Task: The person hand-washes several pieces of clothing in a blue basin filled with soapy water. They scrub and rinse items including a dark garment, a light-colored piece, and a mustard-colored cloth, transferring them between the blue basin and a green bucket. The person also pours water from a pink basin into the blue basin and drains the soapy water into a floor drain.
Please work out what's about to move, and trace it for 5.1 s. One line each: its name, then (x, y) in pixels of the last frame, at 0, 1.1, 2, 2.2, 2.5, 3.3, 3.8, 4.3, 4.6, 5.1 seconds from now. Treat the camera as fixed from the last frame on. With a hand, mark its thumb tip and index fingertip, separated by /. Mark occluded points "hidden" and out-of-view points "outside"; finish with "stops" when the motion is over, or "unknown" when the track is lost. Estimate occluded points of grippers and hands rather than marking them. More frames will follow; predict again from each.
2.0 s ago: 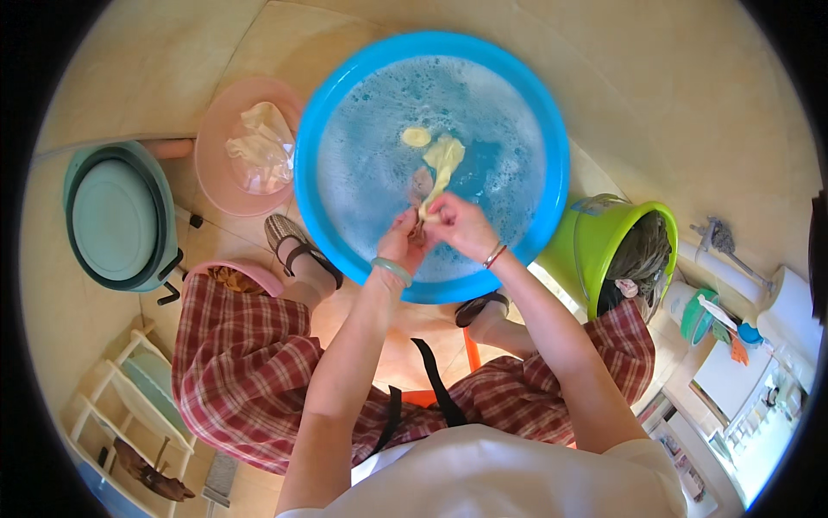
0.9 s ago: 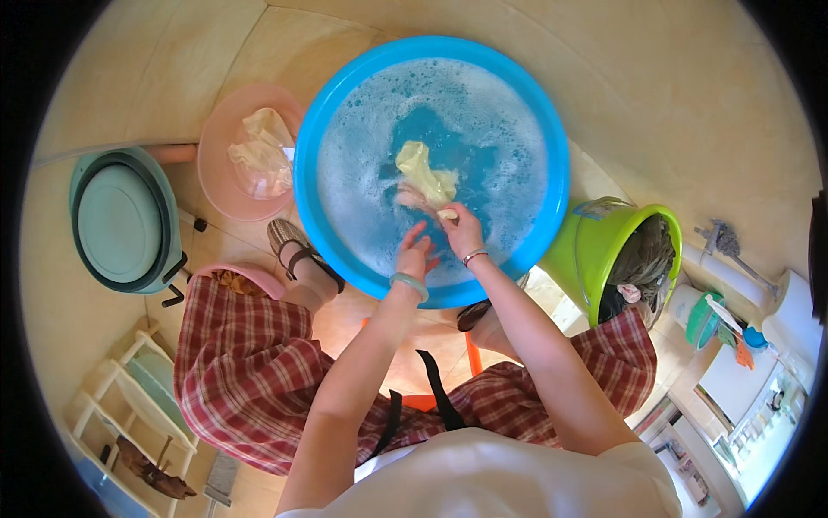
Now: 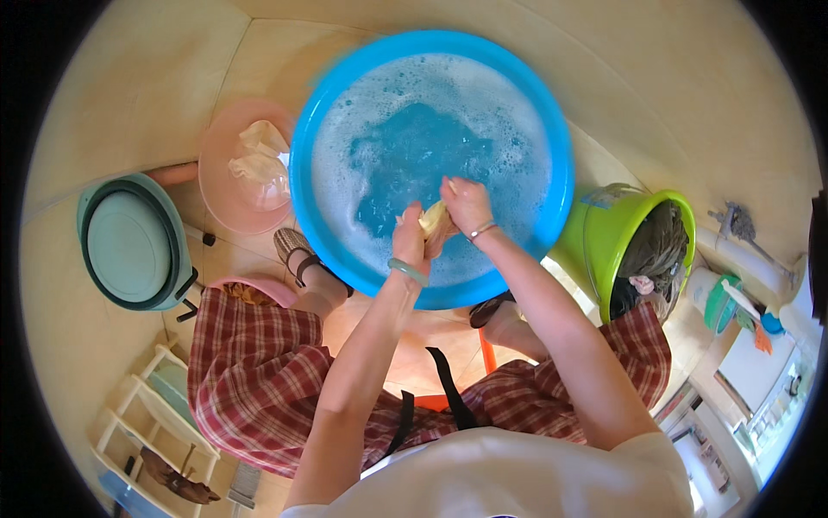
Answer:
bunch of yellow and pink socks: (435, 220) (415, 214) (422, 222) (417, 219) (424, 214) (432, 229) (422, 215) (431, 214) (427, 227) (491, 264)
left hand: (406, 199)/(420, 208) (407, 199)/(418, 219) (409, 189)/(433, 201) (408, 195)/(422, 199) (395, 205)/(397, 196) (417, 199)/(427, 202) (419, 223)/(403, 191) (412, 216)/(423, 222) (419, 203)/(454, 203) (479, 233)/(516, 237)
right hand: (436, 184)/(446, 190) (403, 199)/(415, 204) (377, 253)/(391, 249) (406, 201)/(417, 203) (447, 204)/(453, 192) (428, 184)/(435, 194) (437, 205)/(435, 208) (435, 212)/(433, 197) (433, 226)/(428, 203) (536, 222)/(444, 194)

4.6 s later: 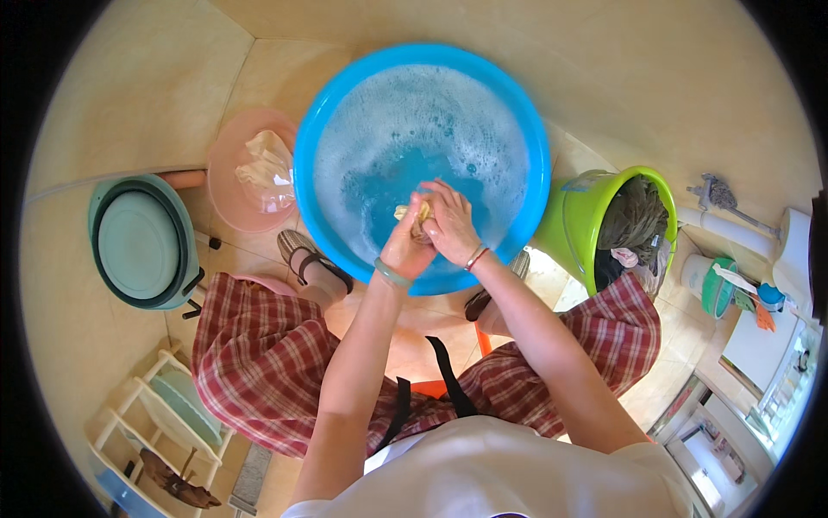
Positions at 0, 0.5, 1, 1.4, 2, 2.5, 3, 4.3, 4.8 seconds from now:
bunch of yellow and pink socks: (418, 218) (471, 224) (473, 246) (454, 211) (437, 217) (437, 203) (428, 250) (452, 236) (414, 170)
left hand: (409, 195)/(441, 195) (459, 205)/(490, 203) (506, 259)/(485, 272) (476, 227)/(468, 224) (458, 225)/(442, 235) (454, 208)/(466, 200) (450, 251)/(440, 263) (446, 222)/(442, 211) (423, 211)/(422, 160)
right hand: (423, 217)/(418, 197) (505, 187)/(427, 174) (424, 218)/(387, 177) (422, 166)/(401, 141) (453, 220)/(409, 194) (446, 211)/(427, 181) (444, 265)/(396, 232) (431, 257)/(464, 265) (427, 202)/(421, 170)

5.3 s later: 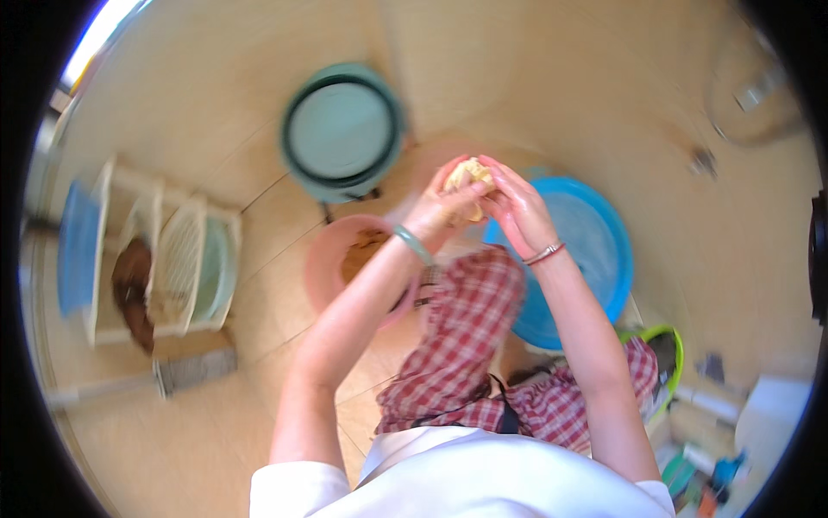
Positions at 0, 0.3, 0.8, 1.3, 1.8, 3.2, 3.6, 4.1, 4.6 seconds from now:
bunch of yellow and pink socks: (467, 181) (292, 226) (143, 268) (128, 278) (135, 270) (130, 291) (130, 291) (130, 291) hidden
large pink plastic basin: (362, 269) (362, 269) (362, 269) (362, 269) (362, 269) (381, 278) (371, 283) (425, 190) (571, 240)
mustard-colored cloth: (365, 254) (365, 254) (365, 254) (365, 254) (365, 254) (365, 254) (363, 264) (445, 177) (629, 254)
gray-brown garment: hidden (350, 301) (350, 301) (350, 301) (350, 301) (350, 301) (346, 310) (379, 199) (579, 244)
dark charcoal garment: hidden (380, 293) (380, 293) (380, 293) (380, 293) (380, 293) (386, 301) (430, 231) (600, 315)
left hand: (477, 183)/(470, 162) (284, 227)/(287, 209) (135, 265)/(136, 261) (123, 274)/(122, 278) (124, 268)/(132, 261) (346, 303)/(337, 306) (332, 315)/(328, 305) (348, 199)/(353, 165) (553, 227)/(595, 207)
right hand: (499, 170)/(481, 157) (282, 206)/(287, 194) (205, 253)/(217, 252) (228, 257)/(237, 260) (251, 261)/(258, 263) (428, 252)/(447, 252) (434, 248)/(453, 246) (500, 180)/(516, 186) (610, 260)/(593, 263)

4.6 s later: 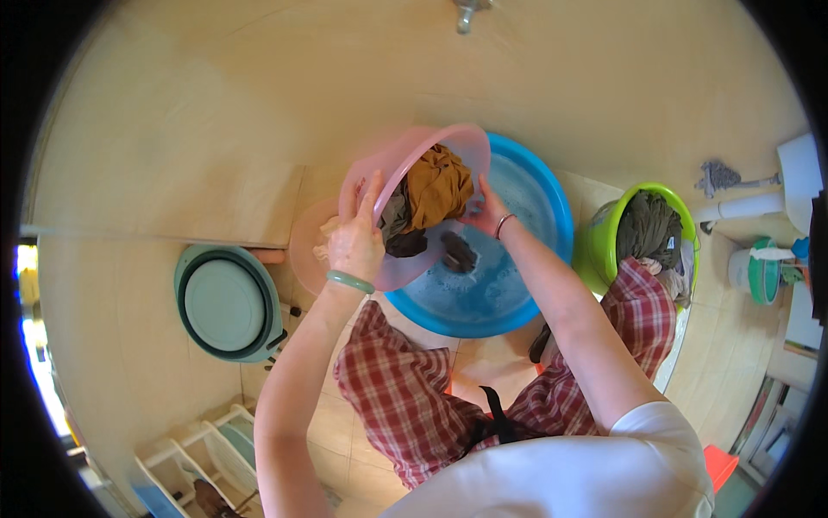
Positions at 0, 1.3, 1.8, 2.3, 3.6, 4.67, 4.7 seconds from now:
large pink plastic basin: (414, 207) (463, 101) (383, 158) (454, 125) (443, 143) (459, 157) (459, 158)
mustard-colored cloth: (439, 184) (491, 193) (526, 198) stops
gray-brown garment: (399, 223) (445, 189) stops
left hand: (368, 231)/(377, 174) (409, 139)/(446, 111) (346, 200)/(331, 170) (395, 168)/(374, 144) (397, 188)/(374, 166) (400, 178)/(396, 150) (399, 181)/(395, 152)
right hand: (481, 172)/(477, 185) (505, 207)/(523, 187) (481, 182)/(489, 181) (501, 9)/(511, 5) outside (488, 214)/(490, 202) (487, 216)/(490, 205)

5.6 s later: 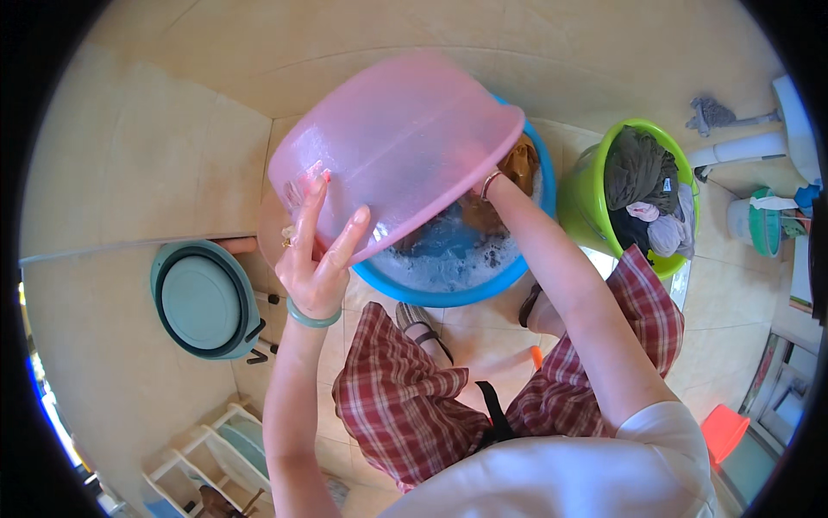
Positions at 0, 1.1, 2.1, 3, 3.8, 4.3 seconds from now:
large pink plastic basin: (395, 153) (346, 183) (321, 339) (335, 336) (321, 303) (321, 303)
gray-brown garment: hidden hidden (398, 209) (390, 209) (385, 196) (387, 184)
left hand: (335, 226)/(362, 205) (315, 276)/(315, 270) (329, 401)/(311, 393) (343, 384)/(335, 390) (350, 185)/(389, 169) (363, 190)/(385, 177)
right hand: (443, 142)/(444, 127) (362, 213)/(364, 153) (411, 217)/(415, 201) (425, 228)/(401, 193) (386, 242)/(385, 223) (365, 228)/(372, 222)

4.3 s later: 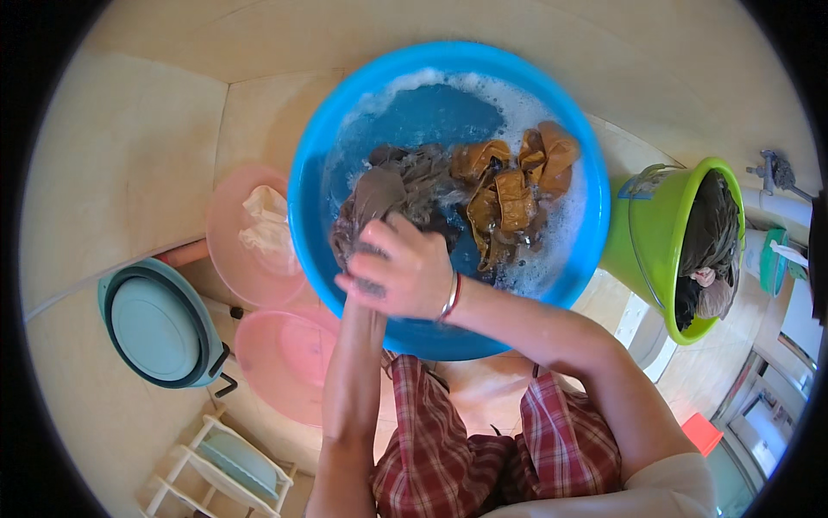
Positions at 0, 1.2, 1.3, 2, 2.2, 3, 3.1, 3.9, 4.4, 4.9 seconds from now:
gray-brown garment: (388, 201) (379, 207) (387, 207) (419, 189) (417, 187) (438, 181) (433, 162) (445, 161) (436, 187) (424, 207)
left hand: (349, 197)/(381, 179) (333, 170)/(391, 150) (336, 174)/(392, 154) (352, 197)/(370, 180) (375, 180)/(382, 170) (372, 172)/(407, 159) (379, 178)/(397, 164) (386, 181)/(382, 170) (386, 133)/(430, 121) (377, 156)/(401, 157)
right hand: (355, 275)/(366, 269) (359, 336)/(334, 300) (350, 334)/(331, 300) (449, 159)/(467, 144) (447, 165)/(464, 151) (357, 263)/(381, 259) (376, 208)/(393, 207) (452, 176)/(451, 156) (382, 318)/(387, 283) (413, 207)/(419, 201)

